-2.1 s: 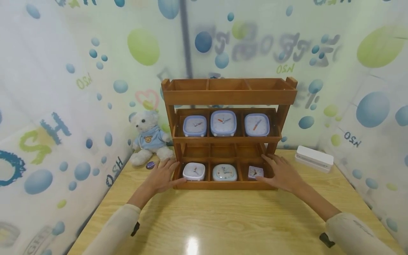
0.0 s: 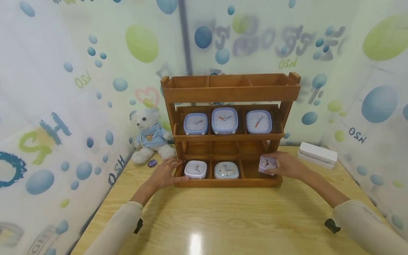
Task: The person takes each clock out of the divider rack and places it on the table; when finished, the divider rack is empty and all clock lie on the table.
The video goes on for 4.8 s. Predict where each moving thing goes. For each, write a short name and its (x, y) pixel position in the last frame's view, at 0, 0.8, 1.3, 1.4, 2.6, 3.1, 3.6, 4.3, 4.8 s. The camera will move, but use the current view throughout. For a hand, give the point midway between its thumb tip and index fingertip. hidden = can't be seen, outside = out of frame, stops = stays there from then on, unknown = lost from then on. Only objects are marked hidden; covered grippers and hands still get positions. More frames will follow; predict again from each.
small purple square clock: (268, 165) (293, 162) stops
right hand: (261, 165) (288, 164) (285, 164) (286, 164) (258, 165) (240, 164) (229, 167) (222, 170) (219, 171)

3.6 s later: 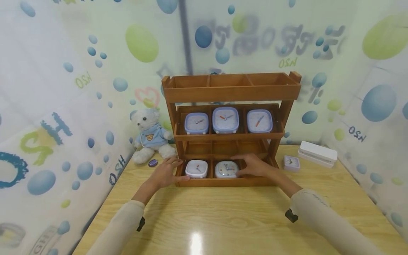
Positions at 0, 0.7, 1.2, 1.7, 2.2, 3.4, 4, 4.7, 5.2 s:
pale blue oval clock: (226, 169) (225, 169) (225, 168) (225, 168) (228, 163) (282, 163) (313, 159) (317, 167) (316, 169)
right hand: (230, 167) (223, 169) (220, 170) (220, 170) (223, 164) (278, 164) (308, 160) (312, 166) (310, 169)

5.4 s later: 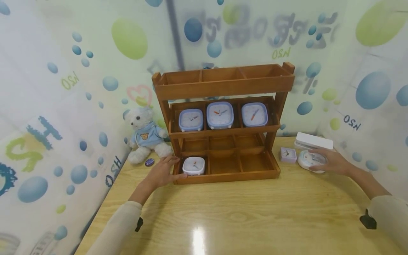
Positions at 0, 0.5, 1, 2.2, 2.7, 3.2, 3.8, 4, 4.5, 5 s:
white rounded square clock: (194, 166) (194, 166) (194, 166) (194, 166) (194, 166) (194, 165) (193, 165) (193, 165) (192, 163) (206, 163)
right hand: (306, 161) (300, 161) (277, 163) (205, 162) (193, 162) (188, 166) (187, 167) (187, 167) (186, 164) (199, 165)

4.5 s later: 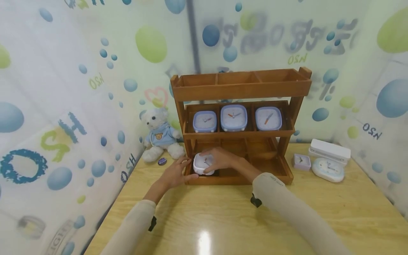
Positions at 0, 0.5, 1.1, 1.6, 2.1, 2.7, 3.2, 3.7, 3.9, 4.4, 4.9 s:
white rounded square clock: (204, 164) (218, 165) (249, 164) (278, 162) (300, 161) (310, 170) (307, 175) stops
right hand: (198, 165) (211, 166) (241, 165) (269, 164) (292, 163) (302, 171) (299, 176) (299, 178) (299, 175) (294, 165) (288, 139)

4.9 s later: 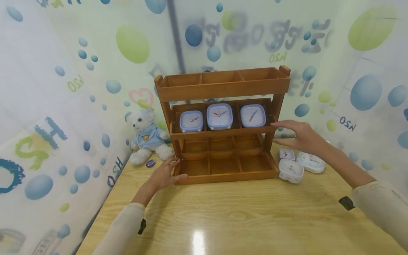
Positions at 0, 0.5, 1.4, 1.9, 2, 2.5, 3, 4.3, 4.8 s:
blue rounded square clock: (253, 116) (253, 116) (253, 116) (253, 116) (253, 116) (254, 116) (256, 116) (300, 123) (324, 148)
right hand: (271, 135) (260, 121) (249, 114) (249, 113) (250, 113) (252, 111) (256, 111) (302, 117) (326, 140)

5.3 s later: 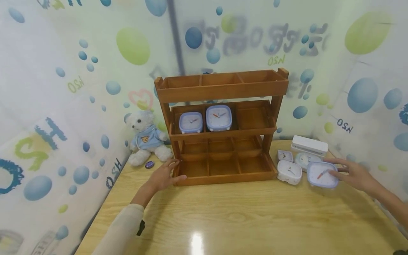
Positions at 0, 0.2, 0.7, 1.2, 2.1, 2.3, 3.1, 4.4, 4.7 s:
blue rounded square clock: (323, 175) (318, 178) (315, 182) (315, 181) (315, 181) (315, 181) (315, 181) hidden hidden
right hand: (322, 166) (319, 172) (319, 174) (316, 170) (287, 146) (281, 141) (264, 128) (219, 121) (216, 120)

